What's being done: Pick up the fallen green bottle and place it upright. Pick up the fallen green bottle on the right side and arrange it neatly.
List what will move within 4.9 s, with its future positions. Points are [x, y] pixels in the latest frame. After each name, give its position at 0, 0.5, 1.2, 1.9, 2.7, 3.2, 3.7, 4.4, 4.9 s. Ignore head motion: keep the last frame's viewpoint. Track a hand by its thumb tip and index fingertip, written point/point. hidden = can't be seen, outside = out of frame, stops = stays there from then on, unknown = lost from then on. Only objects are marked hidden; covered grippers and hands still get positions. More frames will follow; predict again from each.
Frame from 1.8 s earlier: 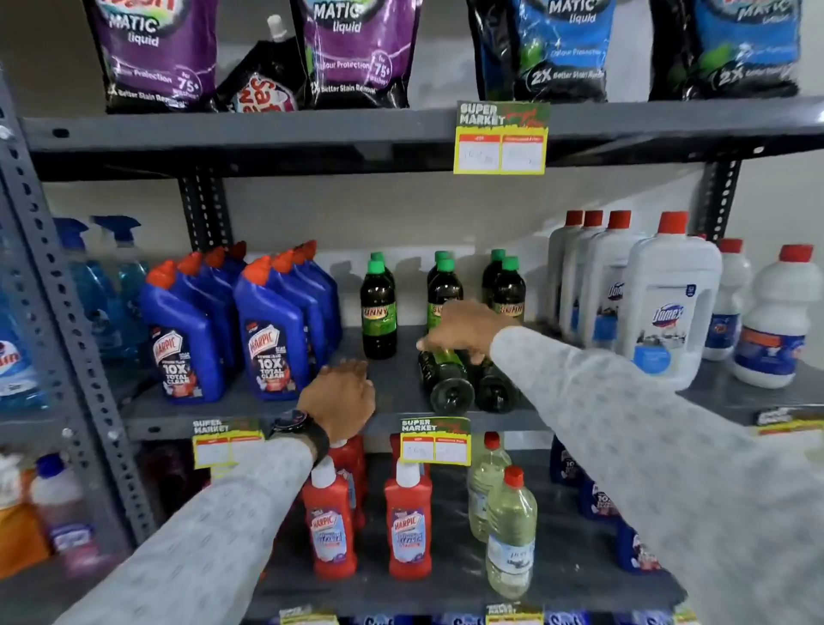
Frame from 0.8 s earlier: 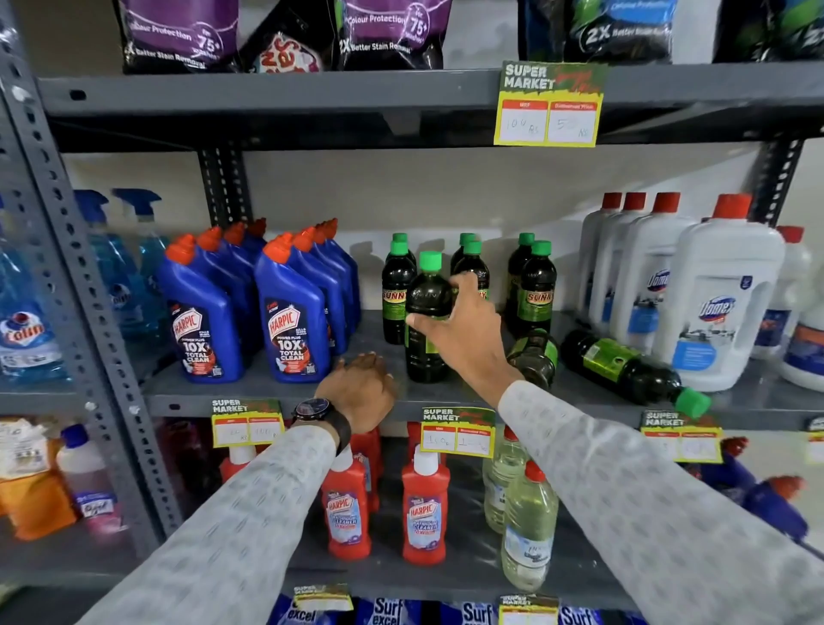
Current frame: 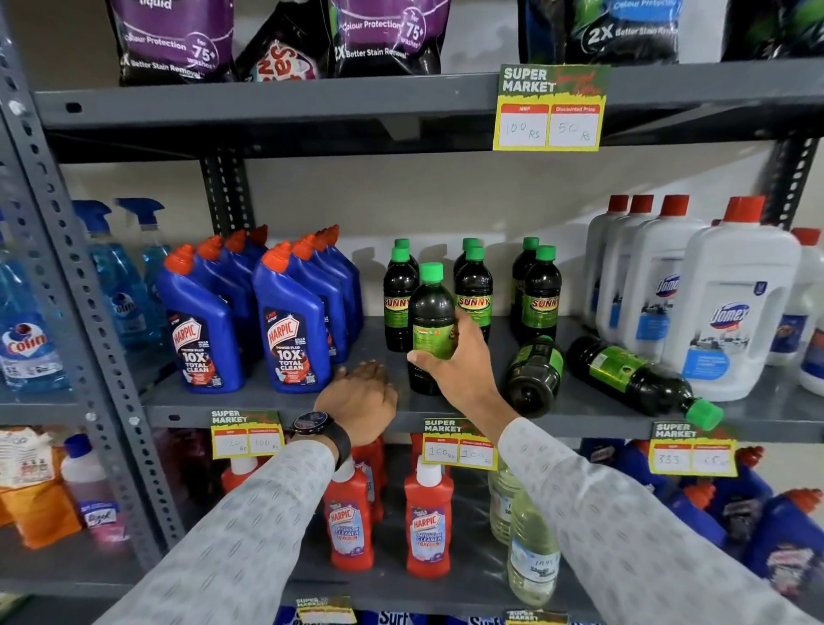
dark Sunny bottle with green cap: [533, 378] [533, 378] [533, 378] [533, 378] [529, 312] [513, 335] stops
right hand: [409, 356]/[439, 314] [413, 358]/[442, 316] [413, 364]/[440, 315] [485, 309]/[503, 310] [512, 306]/[539, 299] [495, 342]/[530, 310] [497, 358]/[522, 328] [484, 361]/[525, 322] [491, 357]/[531, 322]

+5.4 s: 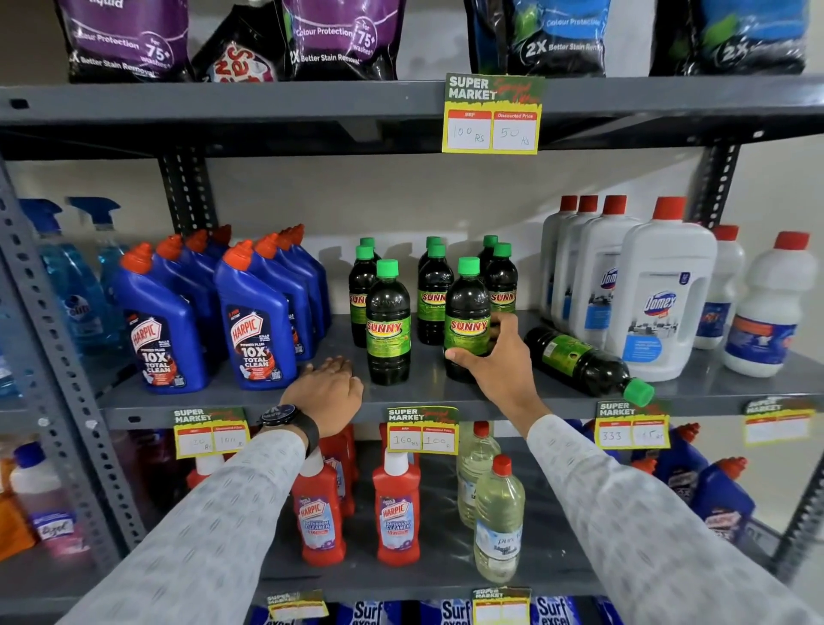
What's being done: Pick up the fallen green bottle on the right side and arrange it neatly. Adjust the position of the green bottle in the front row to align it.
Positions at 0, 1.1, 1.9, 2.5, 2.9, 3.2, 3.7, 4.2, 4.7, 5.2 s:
dark Sunny bottle with green cap: [388, 326] [388, 326] [388, 326] [388, 326] [388, 326] [388, 326] [388, 326] [388, 326] [387, 325] [370, 327]
dark Sunny bottle with green cap: [467, 322] [466, 323] [466, 323] [466, 323] [466, 323] [466, 323] [466, 323] [466, 323] [466, 322] [450, 325]
dark Sunny bottle with green cap: [583, 363] [586, 319] [527, 323] [526, 322] [531, 323] stops
left hand: [353, 378]/[347, 361] [348, 381]/[343, 367] [351, 377]/[344, 359] [351, 377]/[345, 360] [353, 377]/[346, 359] [353, 377]/[345, 358] [353, 376]/[347, 359] [353, 377]/[347, 359] [400, 365]/[383, 331] [387, 370]/[369, 335]
right hand: [446, 354]/[483, 321] [610, 283]/[626, 301] [504, 274]/[535, 266] [506, 358]/[536, 323] [517, 355]/[537, 321] [509, 352]/[552, 324] [514, 351]/[551, 317] [513, 352]/[553, 319] [460, 364]/[491, 327] [443, 364]/[470, 334]

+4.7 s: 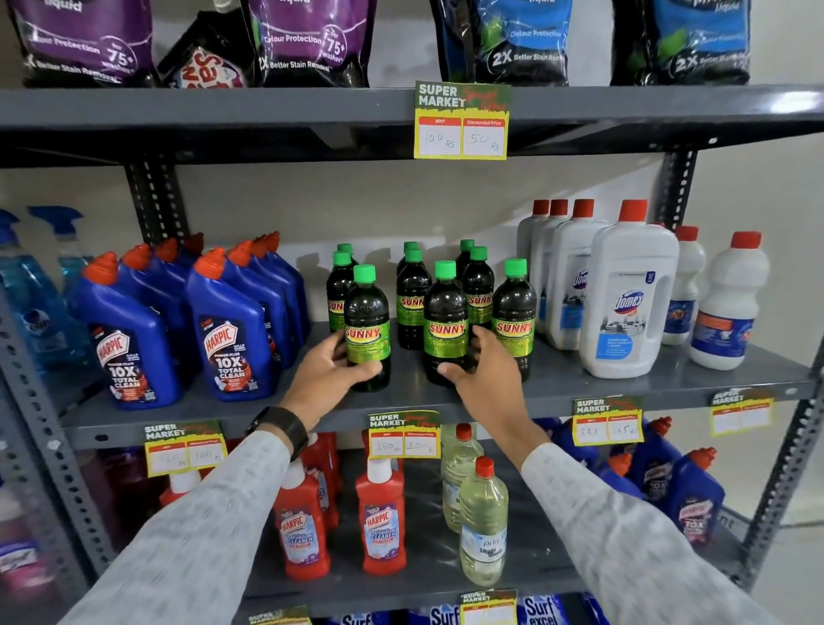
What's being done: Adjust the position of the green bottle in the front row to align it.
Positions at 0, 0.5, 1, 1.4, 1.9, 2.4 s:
dark Sunny bottle with green cap: [367, 331] [349, 334] [337, 336] stops
dark Sunny bottle with green cap: [445, 326] [430, 329] [420, 331] stops
left hand: [380, 371]/[363, 337] [368, 376]/[349, 342] [355, 374]/[329, 337] [332, 397]/[313, 396] [330, 401]/[311, 405] [330, 398]/[313, 396]
right hand: [440, 368]/[470, 330] [423, 369]/[450, 338] [411, 374]/[443, 334] [508, 356]/[547, 328] [493, 365]/[523, 337] [492, 370]/[519, 337]

